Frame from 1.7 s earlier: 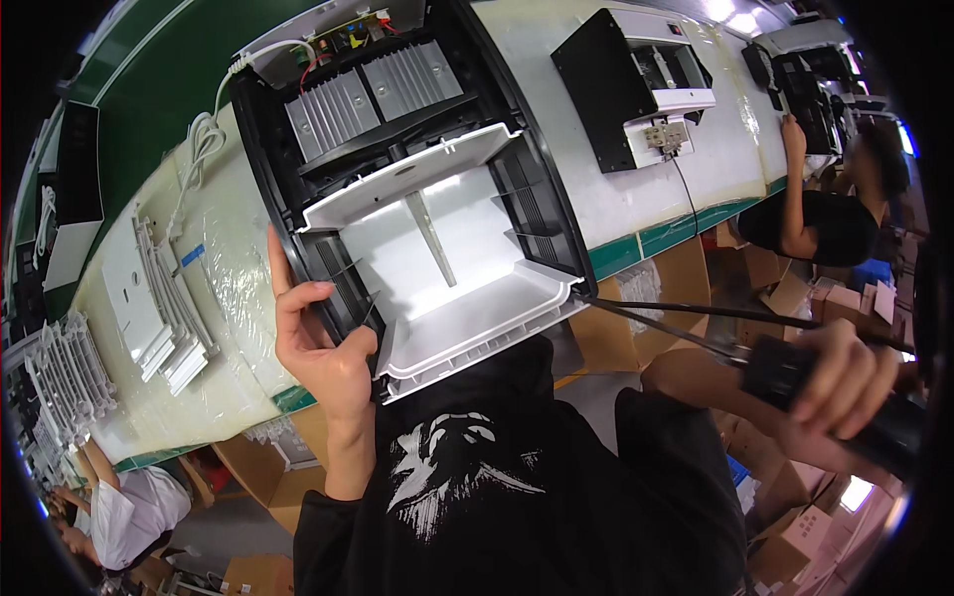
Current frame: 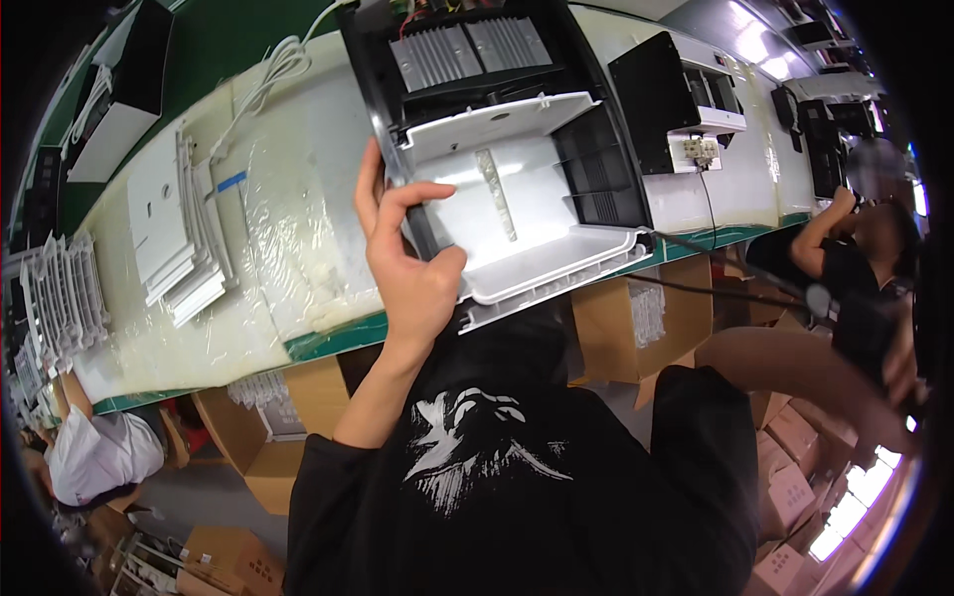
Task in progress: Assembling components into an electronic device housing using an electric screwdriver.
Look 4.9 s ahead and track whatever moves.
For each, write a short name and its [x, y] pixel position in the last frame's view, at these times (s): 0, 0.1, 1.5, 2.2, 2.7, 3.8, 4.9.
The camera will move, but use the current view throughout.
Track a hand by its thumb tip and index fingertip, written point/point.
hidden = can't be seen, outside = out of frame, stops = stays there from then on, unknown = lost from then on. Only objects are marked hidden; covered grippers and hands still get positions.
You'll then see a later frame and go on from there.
black electric screwdriver: [872, 340] [857, 385] [595, 391] [567, 386] [531, 395] [593, 389] [742, 187]
black device housing with white interior: [499, 156] [501, 154] [508, 171] [515, 164] [515, 158] [504, 154] [479, 158]
left hand: [449, 241]/[453, 200] [453, 238]/[462, 196] [454, 244]/[464, 200] [459, 244]/[474, 209] [467, 244]/[473, 202] [460, 240]/[467, 201] [434, 261]/[414, 206]
right hand: [914, 326]/[902, 269] [907, 335]/[899, 283] [569, 450]/[588, 439] [685, 461]/[534, 412] [643, 415]/[473, 403] [623, 374]/[541, 383] [740, 167]/[761, 176]

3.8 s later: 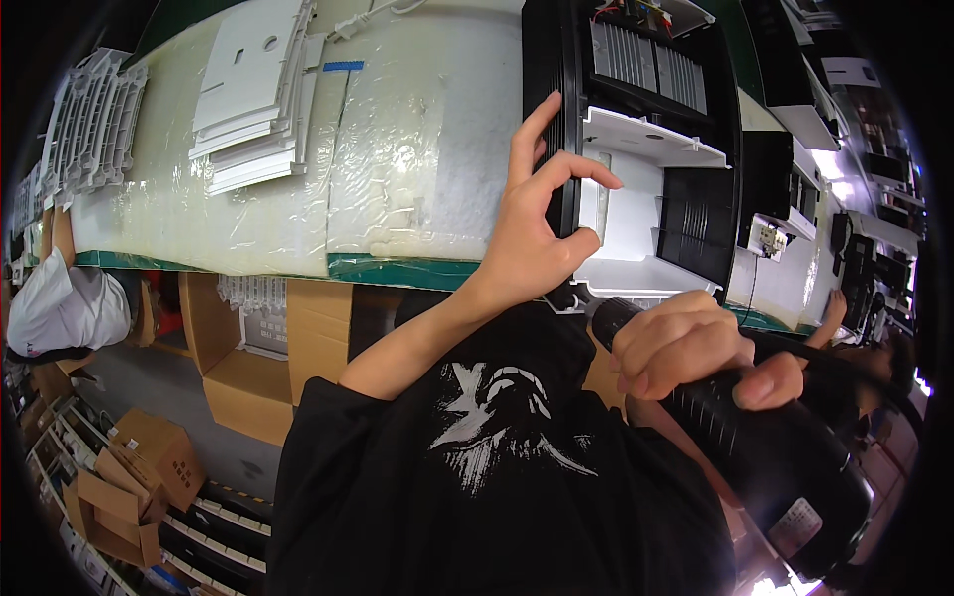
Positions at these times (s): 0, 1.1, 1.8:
black electric screwdriver: [715, 402] [786, 285] [782, 266]
black device housing with white interior: [634, 164] [610, 156] [615, 161]
left hand: [581, 222]/[610, 192] [548, 231]/[556, 172] [482, 66]/[462, 6]
right hand: [736, 397]/[669, 384] [793, 267]/[806, 283] [762, 310]/[755, 269]

